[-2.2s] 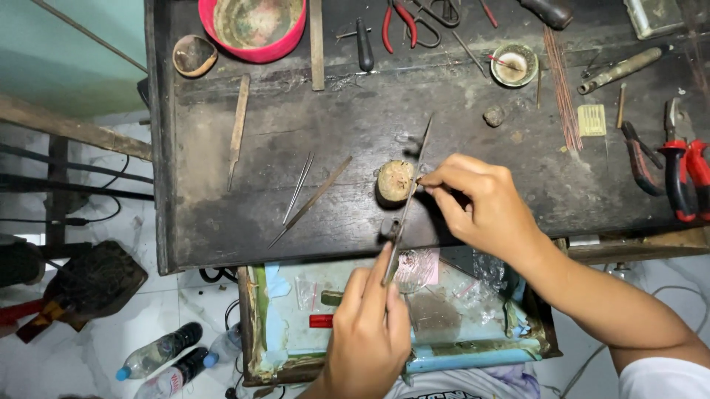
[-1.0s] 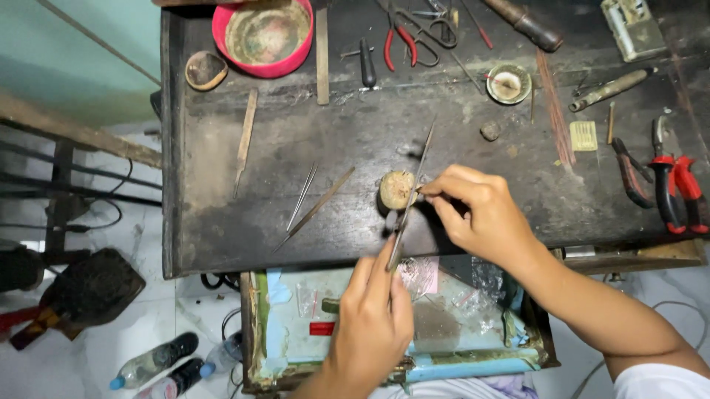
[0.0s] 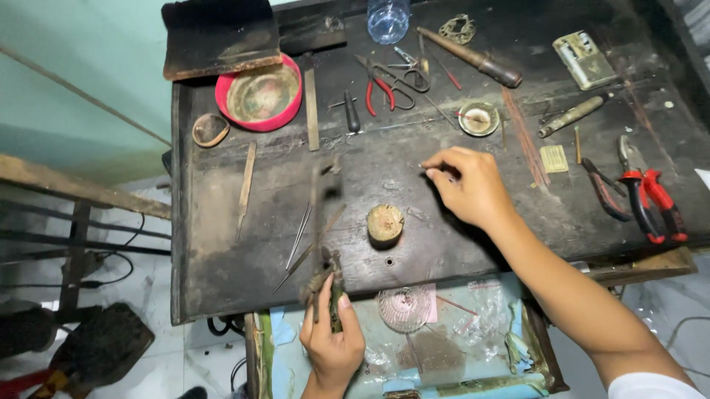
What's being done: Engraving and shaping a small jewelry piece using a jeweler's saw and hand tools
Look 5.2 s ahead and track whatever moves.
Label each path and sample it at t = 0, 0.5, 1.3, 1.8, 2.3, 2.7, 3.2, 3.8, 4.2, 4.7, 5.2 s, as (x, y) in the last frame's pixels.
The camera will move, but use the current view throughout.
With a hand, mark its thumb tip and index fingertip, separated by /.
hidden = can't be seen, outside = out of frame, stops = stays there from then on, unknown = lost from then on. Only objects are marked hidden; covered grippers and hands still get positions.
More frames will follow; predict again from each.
jeweler's saw: (324, 244) (325, 244) (333, 246) (399, 253) (390, 249) (390, 244) (391, 237) (390, 232) (394, 225) (395, 225) (390, 239)
small thin metal workpiece: (423, 166) (412, 159) (410, 283) (398, 211) (397, 209) (394, 209) (395, 210) (402, 222) stops
left hand: (340, 299)/(329, 277) (342, 299)/(330, 276) (347, 304)/(341, 284) (379, 328)/(376, 292) (378, 327)/(376, 284) (383, 324)/(379, 280) (386, 316)/(379, 273) (380, 305)/(375, 268) (384, 295)/(379, 259) (385, 298)/(380, 260) (382, 317)/(377, 277)
right hand: (430, 171)/(425, 169) (420, 161)/(413, 160) (419, 285)/(409, 283) (414, 213)/(410, 216) (404, 212)/(405, 211) (405, 210)/(405, 213) (405, 210)/(403, 213) (409, 224)/(405, 224) stops

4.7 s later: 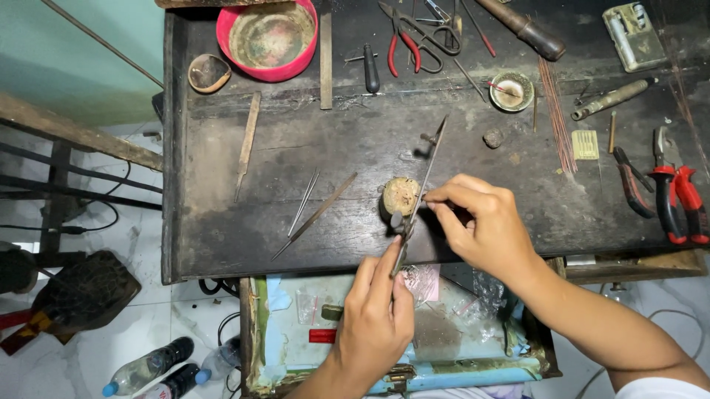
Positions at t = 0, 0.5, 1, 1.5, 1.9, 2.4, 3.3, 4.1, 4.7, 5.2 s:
jeweler's saw: (418, 201) (411, 215) (409, 227) (408, 228) (410, 225) (408, 229) (407, 228) (409, 231) (414, 207) (384, 218)
left hand: (399, 278)/(398, 238) (395, 298)/(394, 255) (391, 314)/(389, 268) (390, 319)/(394, 275) (394, 313)/(394, 267) (389, 319)/(393, 275) (388, 318)/(392, 273) (390, 321)/(390, 272) (398, 290)/(397, 247) (379, 292)/(382, 278)

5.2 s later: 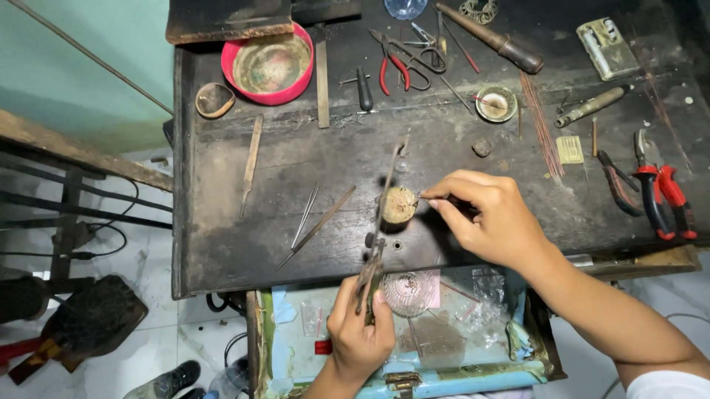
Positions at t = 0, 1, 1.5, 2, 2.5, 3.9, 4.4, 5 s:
jeweler's saw: (380, 224) (360, 226) (354, 224) (405, 236) (406, 231) (402, 232) (401, 214) (407, 203)
small thin metal workpiece: (419, 197) (402, 201) (407, 272) (426, 199) (410, 193) (411, 193) (416, 204) (415, 203)
left hand: (379, 294)/(381, 281) (370, 291)/(359, 266) (366, 292)/(357, 269) (386, 314)/(384, 280) (386, 313)/(387, 273) (391, 317)/(388, 271) (390, 285)/(392, 250) (396, 276)/(393, 243)
right hand: (435, 200)/(427, 201) (412, 204)/(411, 203) (414, 277)/(415, 276) (442, 202)/(434, 201) (421, 195)/(425, 197) (420, 194)/(421, 197) (425, 207)/(422, 206) (424, 205)/(420, 207)

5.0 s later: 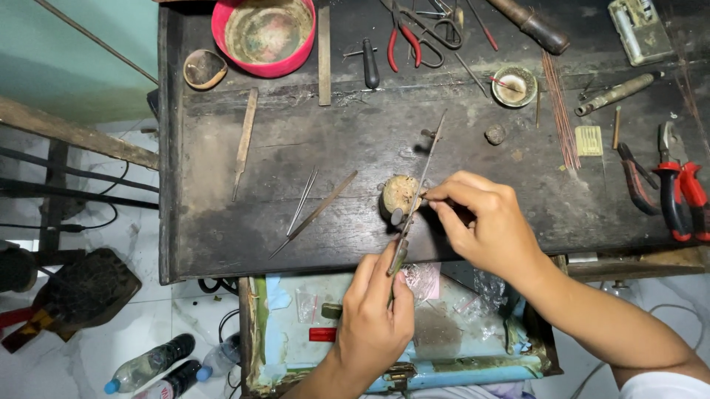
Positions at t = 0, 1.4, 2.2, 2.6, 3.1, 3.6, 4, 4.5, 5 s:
jeweler's saw: (416, 197) (411, 220) (420, 195) (420, 196) (422, 192) (415, 205) (416, 199) (410, 215) (388, 229)
left hand: (399, 276)/(398, 240) (397, 308)/(399, 268) (405, 269)/(406, 226) (402, 280)/(402, 239) (404, 269)/(403, 228) (401, 287)/(402, 247) (401, 280)/(404, 240) (397, 290)/(402, 252) (378, 299)/(381, 273)
right hand: (434, 200)/(429, 201) (436, 202)/(430, 203) (436, 202)/(430, 202) (437, 203)/(429, 202) (436, 202)/(430, 203) (437, 204)/(430, 203) (436, 205)/(429, 204) (436, 203)/(428, 203) (454, 203)/(445, 200)

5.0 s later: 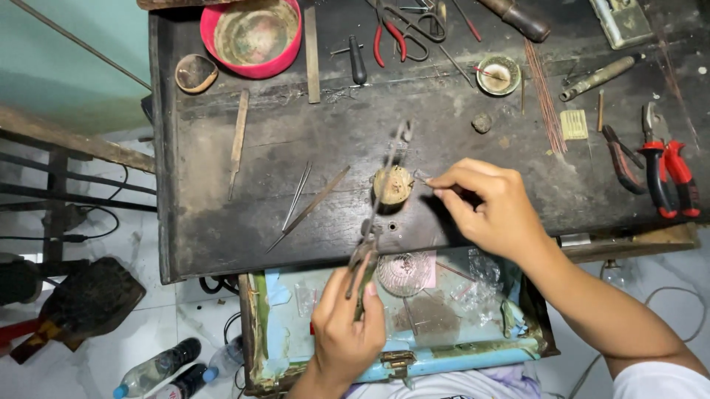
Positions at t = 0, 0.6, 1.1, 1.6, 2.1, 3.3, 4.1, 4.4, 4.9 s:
jeweler's saw: (378, 217) (338, 213) (368, 233) (399, 217) (401, 212) (390, 208) (404, 190) stops
small thin metal workpiece: (424, 182) (390, 245) (426, 182) (408, 173) (408, 172) (410, 182) stops
left hand: (372, 285)/(373, 259) (349, 276)/(341, 252) (371, 296)/(361, 266) (376, 301)/(379, 259) (386, 298)/(384, 251) (379, 291)/(373, 250) (390, 265)/(387, 229) (391, 264)/(390, 226) (393, 263)/(390, 224)
right hand: (441, 189)/(433, 187) (397, 249)/(397, 249) (442, 190)/(433, 189) (418, 173)/(419, 176) (418, 172)/(421, 179) (418, 184)/(418, 185) (421, 189)/(417, 189) stops

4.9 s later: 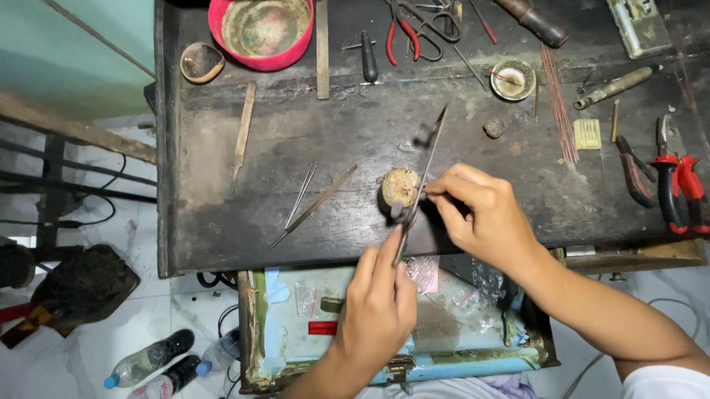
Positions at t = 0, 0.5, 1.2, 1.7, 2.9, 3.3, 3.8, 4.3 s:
jeweler's saw: (418, 190) (420, 184) (406, 224) (408, 218) (418, 192) (423, 183) (411, 208) (331, 216)
small thin metal workpiece: (424, 190) (423, 189) (422, 190) (423, 190) (423, 190) (424, 189) (424, 189) (426, 131)
left hand: (400, 268)/(399, 228) (403, 261)/(400, 225) (387, 314)/(390, 274) (392, 309)/(391, 264) (402, 276)/(398, 233) (406, 266)/(403, 224) (392, 291)/(393, 250) (340, 276)/(329, 252)
right hand: (436, 193)/(429, 194) (434, 194)/(429, 194) (435, 194)/(429, 195) (434, 193)/(430, 194) (434, 194)/(428, 195) (435, 194)/(429, 193) (432, 193)/(430, 194) (439, 133)/(432, 134)

